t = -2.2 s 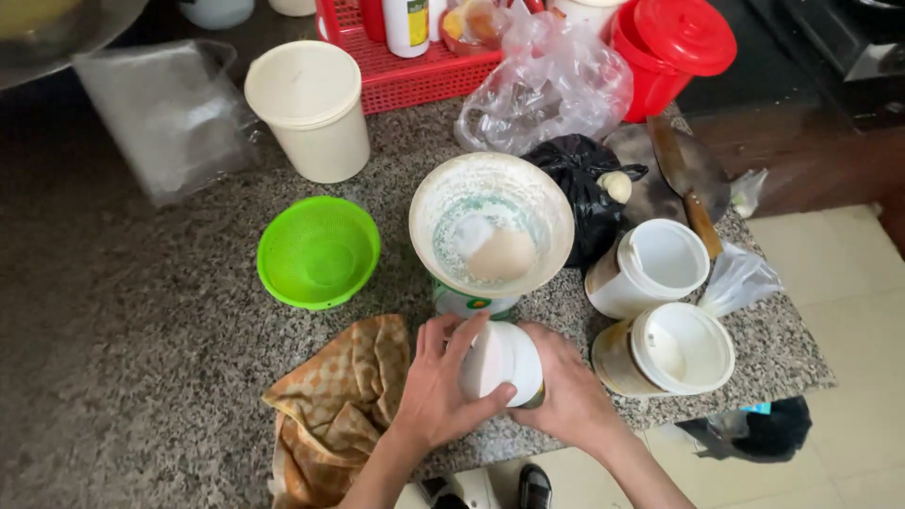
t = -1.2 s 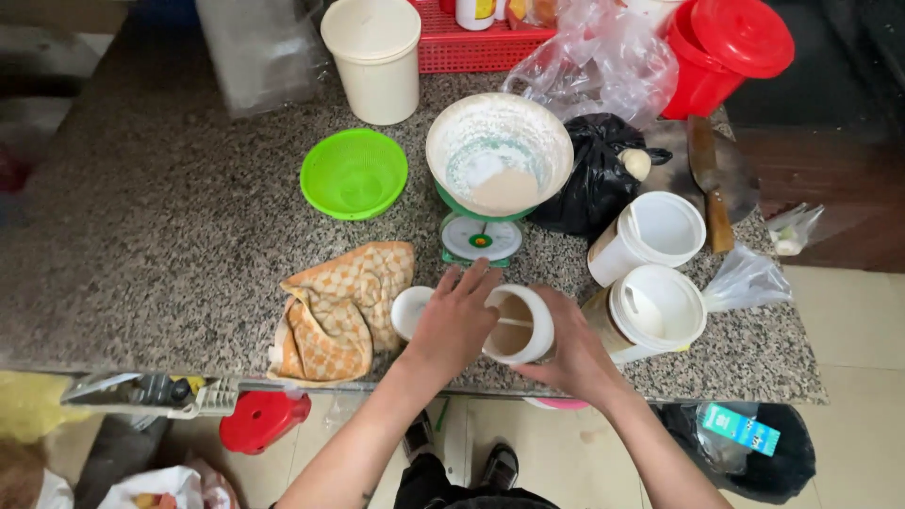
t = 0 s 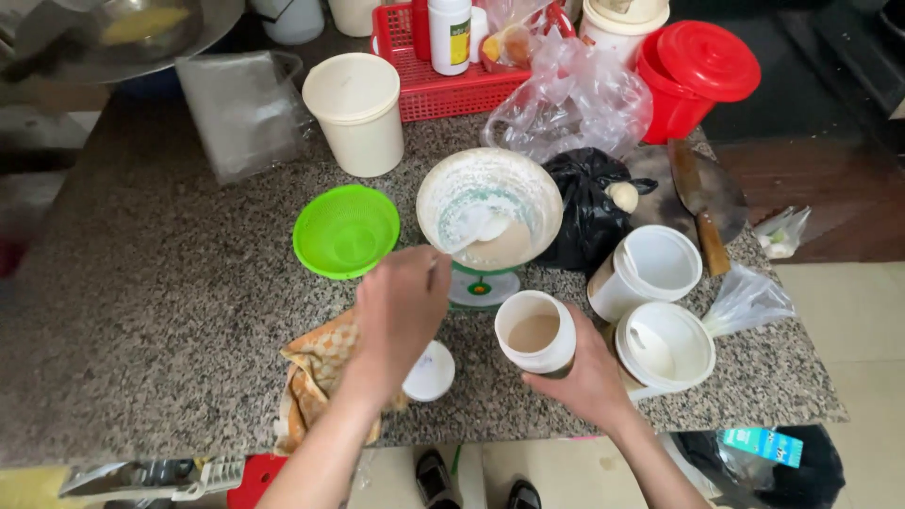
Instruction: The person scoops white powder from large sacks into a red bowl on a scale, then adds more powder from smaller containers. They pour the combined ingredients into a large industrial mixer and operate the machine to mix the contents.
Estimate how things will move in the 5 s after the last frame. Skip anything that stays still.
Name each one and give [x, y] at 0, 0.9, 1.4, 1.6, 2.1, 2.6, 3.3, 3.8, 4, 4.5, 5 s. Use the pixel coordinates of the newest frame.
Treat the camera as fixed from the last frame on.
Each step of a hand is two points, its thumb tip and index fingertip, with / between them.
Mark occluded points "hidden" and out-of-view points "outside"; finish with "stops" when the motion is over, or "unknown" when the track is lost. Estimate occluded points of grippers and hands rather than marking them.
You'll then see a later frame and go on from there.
white jar with yellow label: [537, 336] [537, 336] [536, 337] [542, 332] [552, 324] [546, 343] [527, 376] [526, 378] [533, 379] [530, 365] [500, 371]
white round jar lid: [428, 370] [428, 370] [428, 370] [428, 370] [428, 370] [428, 370] [428, 370] [428, 370] [433, 363] [447, 343] [493, 361]
white plastic spoon: [478, 238] [496, 244] [502, 236] [503, 230] [503, 227] [506, 322] [508, 380] [512, 376] [522, 377] [519, 366] hidden
left hand: [434, 259]/[436, 294] [461, 244]/[434, 259] [462, 237]/[459, 244] [463, 228]/[460, 240] [456, 230]/[455, 245] [460, 323]/[443, 354] [466, 367]/[464, 395] [483, 369]/[482, 376] [475, 350]/[473, 339] [472, 360]/[438, 299] [513, 355]/[485, 311]
right hand: [526, 375]/[557, 301] [526, 377]/[559, 303] [526, 377]/[558, 303] [524, 372]/[564, 300] [529, 354]/[579, 281] [515, 379]/[575, 296] [511, 426]/[546, 334] [505, 425]/[535, 335] [512, 426]/[551, 335] [513, 413]/[546, 325] [489, 406]/[498, 325]

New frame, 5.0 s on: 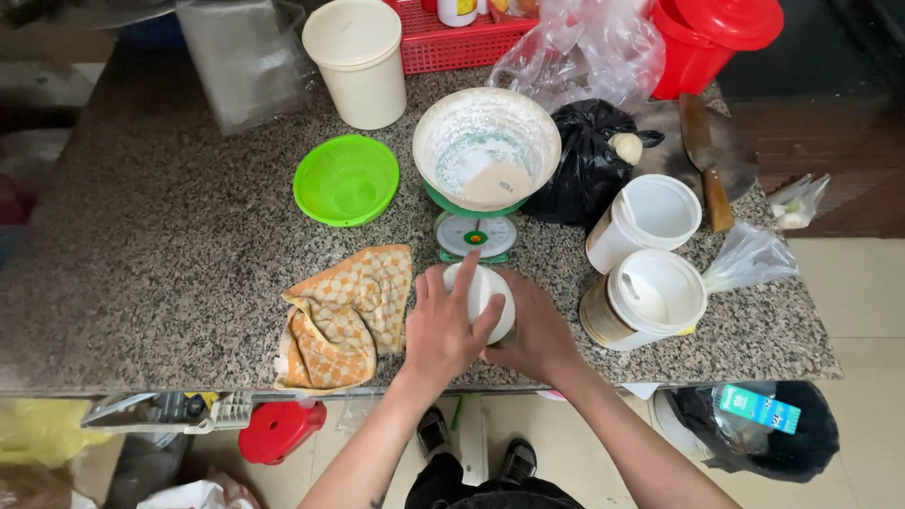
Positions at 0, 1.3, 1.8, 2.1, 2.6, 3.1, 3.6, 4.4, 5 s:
white jar with yellow label: [488, 314] [535, 345] [552, 346] [430, 298] [371, 306] stops
white round jar lid: [479, 301] [522, 337] [542, 335] [424, 272] [358, 289] stops
white tub with brown label: [646, 298] [646, 298] [646, 298] [646, 298] [603, 323] [532, 348] [549, 328] [554, 302] [548, 294]
metal spoon: [631, 287] [631, 287] [631, 287] [631, 287] [587, 309] [538, 335] [531, 318] [507, 306] [457, 165]
left hand: [499, 297]/[475, 257] [511, 369]/[501, 288] [514, 352]/[510, 274] [425, 287]/[411, 213] [518, 323]/[519, 308] [514, 327]/[509, 326] [508, 329]/[490, 347] [466, 312]/[472, 342] [442, 196]/[437, 214]
right hand: [476, 347]/[488, 271] [482, 364]/[489, 278] [508, 364]/[526, 292] [628, 343]/[699, 333] [561, 347]/[650, 290] [500, 394]/[559, 310] [528, 378]/[584, 290] [523, 352]/[594, 261] [515, 331]/[591, 248]

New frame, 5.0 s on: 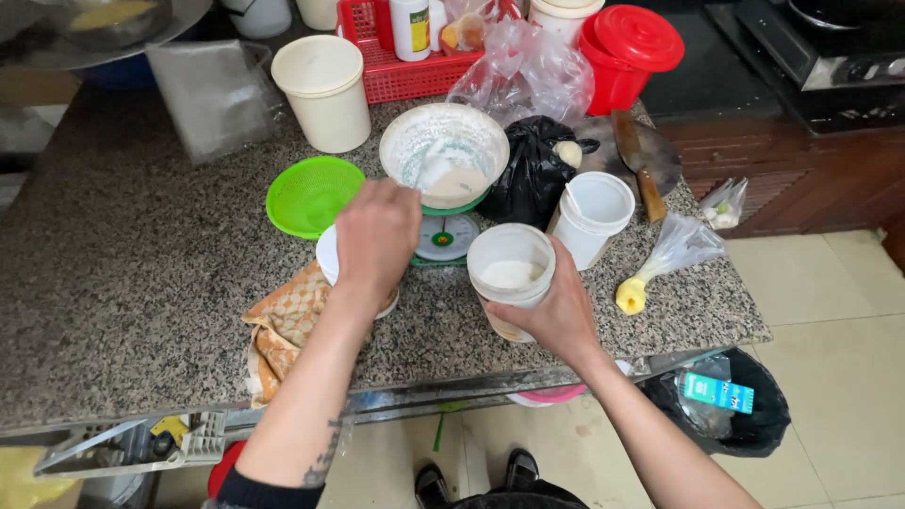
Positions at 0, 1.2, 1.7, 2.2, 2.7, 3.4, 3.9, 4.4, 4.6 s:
white tub with brown label: [512, 277] [479, 291] [490, 276] [500, 302] [485, 301] [564, 287] stops
metal spoon: [423, 167] [442, 293] [441, 237] [423, 153] [398, 203] [545, 283] hidden hidden hidden
cream plastic bowl: [444, 156] [444, 156] [444, 156] [444, 156] [444, 156] [444, 156] [444, 156] [461, 148] [494, 167]
left hand: [411, 193]/[407, 210] [423, 299]/[421, 324] [390, 250]/[406, 262] [413, 185]/[403, 199] [355, 220]/[364, 240] [451, 292]/[455, 280] [420, 309]/[424, 289] [338, 368]/[346, 350] [377, 356]/[390, 339]
right hand: [485, 312]/[545, 235] [470, 337]/[511, 251] [468, 319]/[522, 237] [480, 338]/[527, 262] [468, 337]/[516, 264] [531, 303]/[599, 255] [532, 244]/[562, 208] [492, 186]/[485, 198] [537, 223]/[544, 218]

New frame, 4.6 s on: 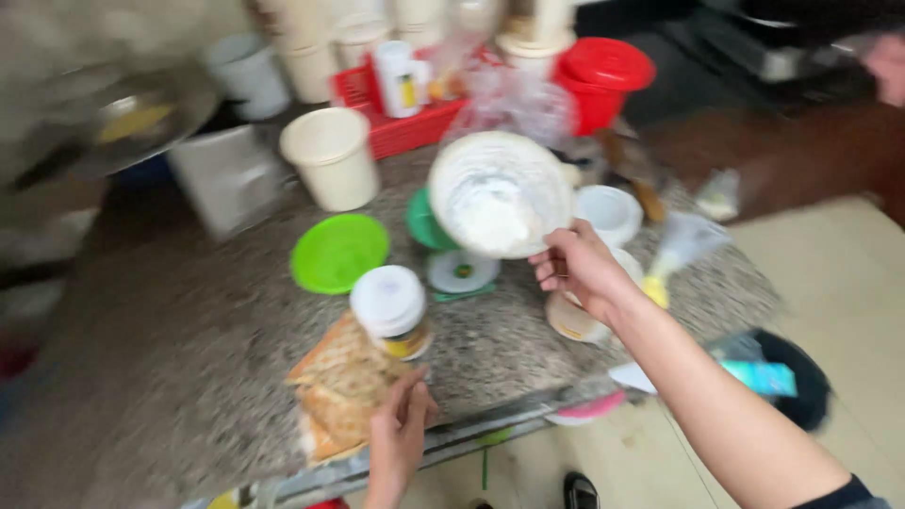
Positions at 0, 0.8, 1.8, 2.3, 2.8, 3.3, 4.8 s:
cream plastic bowl: [501, 195] outside hidden hidden hidden hidden hidden
left hand: [419, 390]/[427, 372] outside unknown
right hand: [548, 239]/[552, 234] outside unknown

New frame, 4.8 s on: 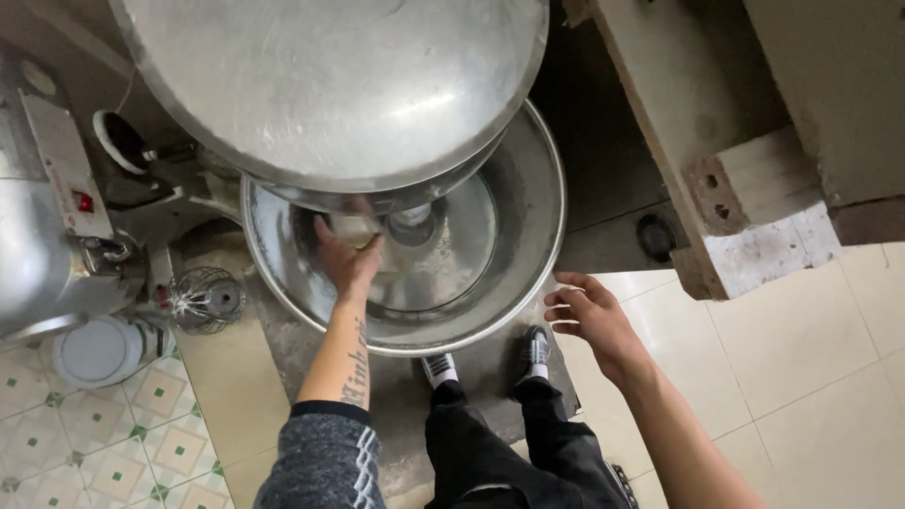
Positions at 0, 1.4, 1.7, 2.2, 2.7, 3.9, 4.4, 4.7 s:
cream plastic bowl: [353, 226] [341, 261] [198, 359] [252, 98] [254, 128] stops
large steel mixer bowl: [406, 226] [406, 226] [406, 226] [406, 226] [408, 211] [393, 208] stops
left hand: [379, 234]/[317, 213] [321, 290]/[260, 289] [143, 493]/[126, 429] [218, 216]/[226, 173] [326, 294]/[288, 308] [439, 271]/[449, 263] [442, 232]/[445, 232] [447, 235]/[449, 235]
right hand: [563, 292]/[558, 281] [573, 308]/[559, 299] [581, 304]/[565, 295] [581, 294]/[565, 286] [528, 232]/[538, 239] [528, 324]/[521, 328] [541, 308]/[532, 314] [537, 313]/[527, 320]

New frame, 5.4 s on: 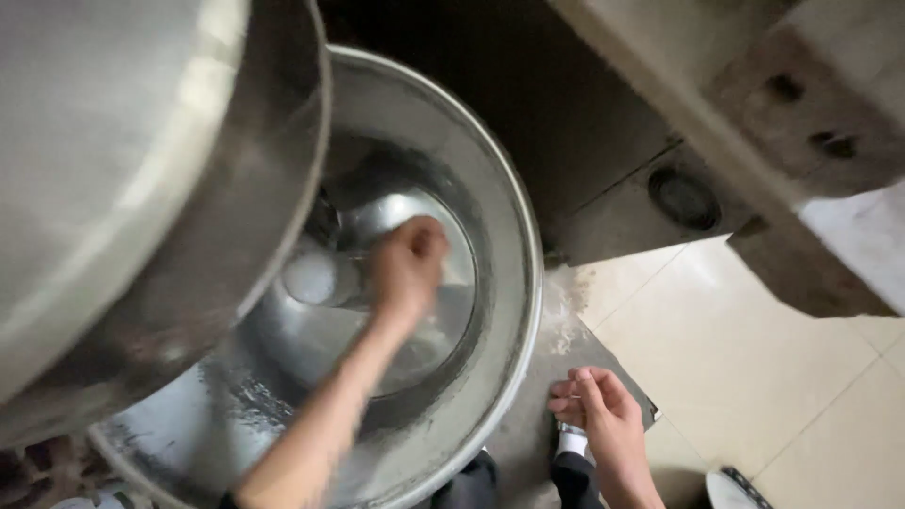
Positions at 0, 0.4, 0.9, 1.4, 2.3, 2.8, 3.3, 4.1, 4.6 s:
left hand: [433, 240]/[444, 237] [536, 309]/[553, 303] [423, 279]/[393, 239] [422, 276]/[403, 239] [412, 267]/[408, 237] [444, 313]/[440, 320] [469, 366]/[515, 355] [745, 375]/[742, 351] unknown
right hand: [581, 371]/[570, 379] [572, 351]/[560, 348] [593, 369]/[581, 366] [583, 355]/[569, 356] [578, 373]/[567, 377] [600, 379]/[586, 380] [630, 391]/[599, 386] outside/[848, 398] [795, 387]/[759, 352]

